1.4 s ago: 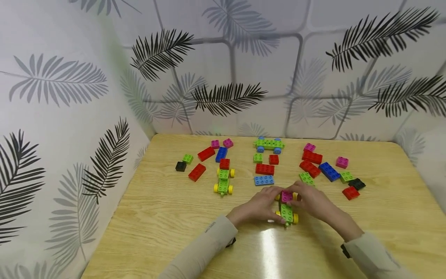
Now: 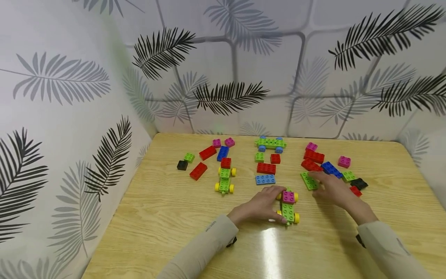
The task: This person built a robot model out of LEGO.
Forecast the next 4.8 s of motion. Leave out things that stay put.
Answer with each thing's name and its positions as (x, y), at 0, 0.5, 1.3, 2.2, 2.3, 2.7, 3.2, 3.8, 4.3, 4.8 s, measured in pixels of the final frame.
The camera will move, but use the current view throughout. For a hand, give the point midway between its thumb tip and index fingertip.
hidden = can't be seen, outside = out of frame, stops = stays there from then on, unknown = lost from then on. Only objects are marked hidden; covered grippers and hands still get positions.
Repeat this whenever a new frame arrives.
lime green 2x4 plate: (309, 181) (308, 183) (306, 186) (290, 196) stops
right hand: (304, 180) (302, 180) (299, 184) (284, 193) stops

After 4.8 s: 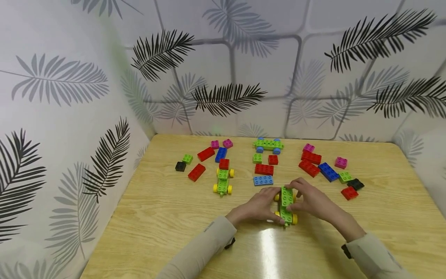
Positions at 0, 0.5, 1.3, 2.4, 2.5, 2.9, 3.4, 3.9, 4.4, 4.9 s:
small red square brick: (349, 193) (349, 193) (346, 194) (293, 189) (291, 190) (289, 190) stops
right hand: (282, 193) (308, 184) (332, 191) (287, 187) (285, 187) stops

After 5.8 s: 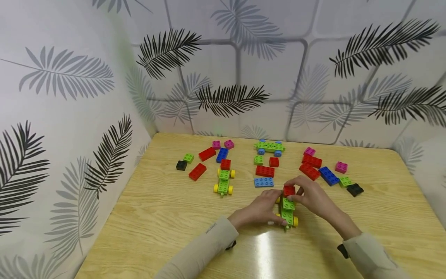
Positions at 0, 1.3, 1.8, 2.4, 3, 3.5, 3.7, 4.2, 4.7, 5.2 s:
green car base with yellow wheels: (287, 215) (305, 198) stops
lime green 2x4 plate: (289, 202) (305, 187) stops
small red square brick: (289, 191) (305, 176) stops
light blue 2x4 plate: (264, 182) (265, 183) (262, 186) (261, 191) (261, 195) (261, 197) (261, 198) (257, 197) stops
red 2x4 brick: (309, 171) (309, 171) (309, 171) (312, 168) (311, 164) (297, 170) (279, 187) (269, 197) stops
left hand: (282, 201) (261, 179) (258, 183) (259, 187) (258, 190) stops
right hand: (283, 188) (297, 174) (307, 165) (303, 167) (305, 163) (291, 169) (274, 185) (264, 194) stops

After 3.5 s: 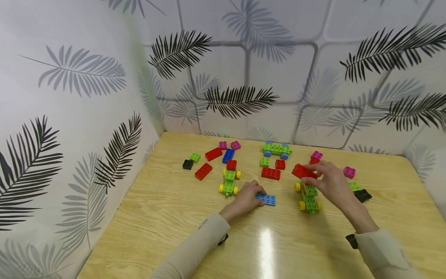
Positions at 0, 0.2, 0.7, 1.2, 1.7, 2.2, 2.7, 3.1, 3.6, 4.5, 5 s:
red 2x4 brick: (304, 173) (285, 190) (274, 199) stops
red 2x4 brick: (203, 171) (203, 171) (203, 171) (203, 171) (203, 171) (203, 171) (203, 171) (203, 171) (205, 169) (203, 163) (248, 189)
left hand: (264, 195) (263, 195) (263, 196) (263, 195) (263, 195) (263, 195) (263, 195) (252, 172) (209, 163) (208, 162) (251, 185)
right hand: (298, 172) (280, 187) (269, 196) stops

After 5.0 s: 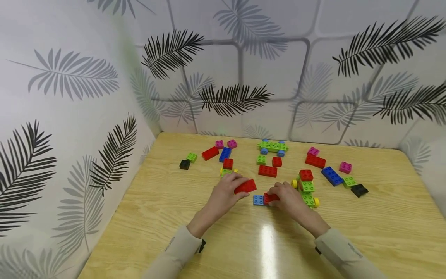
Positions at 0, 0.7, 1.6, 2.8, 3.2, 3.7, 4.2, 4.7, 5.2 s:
red 2x4 brick: (272, 198) (272, 198) (272, 198) (266, 197) (265, 197) (265, 197) (267, 195) (251, 178) (255, 179)
red 2x4 brick: (245, 188) (256, 198) (257, 199) (252, 197) (253, 197) (253, 197) (255, 193) (239, 175) (239, 175)
green yellow-wheeled car with red top brick: (227, 171) (227, 171) (227, 171) (227, 171) (227, 171) (227, 171) (230, 187) (232, 192) (232, 193)
left hand: (248, 183) (258, 193) (259, 193) (253, 182) (225, 153) (233, 161) (235, 167) (237, 171) (239, 173)
right hand: (266, 195) (267, 196) (267, 196) (257, 194) (257, 193) (258, 194) (256, 188) (245, 174) (242, 173)

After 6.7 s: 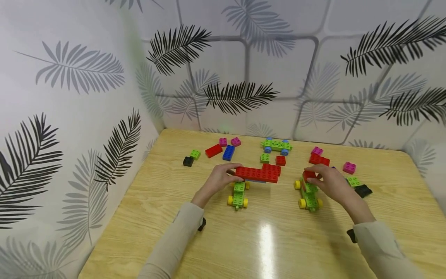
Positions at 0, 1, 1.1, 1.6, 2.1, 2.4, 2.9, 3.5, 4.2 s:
green car base with yellow wheels: (310, 198) (280, 202) stops
lime green 2x4 plate: (311, 187) (281, 190) stops
small red square brick: (309, 175) (281, 182) (281, 182) hidden hidden hidden hidden hidden hidden
red 2x4 brick: (267, 176) (275, 176) stops
red 2x4 brick: (246, 173) (253, 172) stops
left hand: (243, 169) (248, 169) stops
right hand: (300, 173) (275, 172) (276, 173) (276, 172) stops

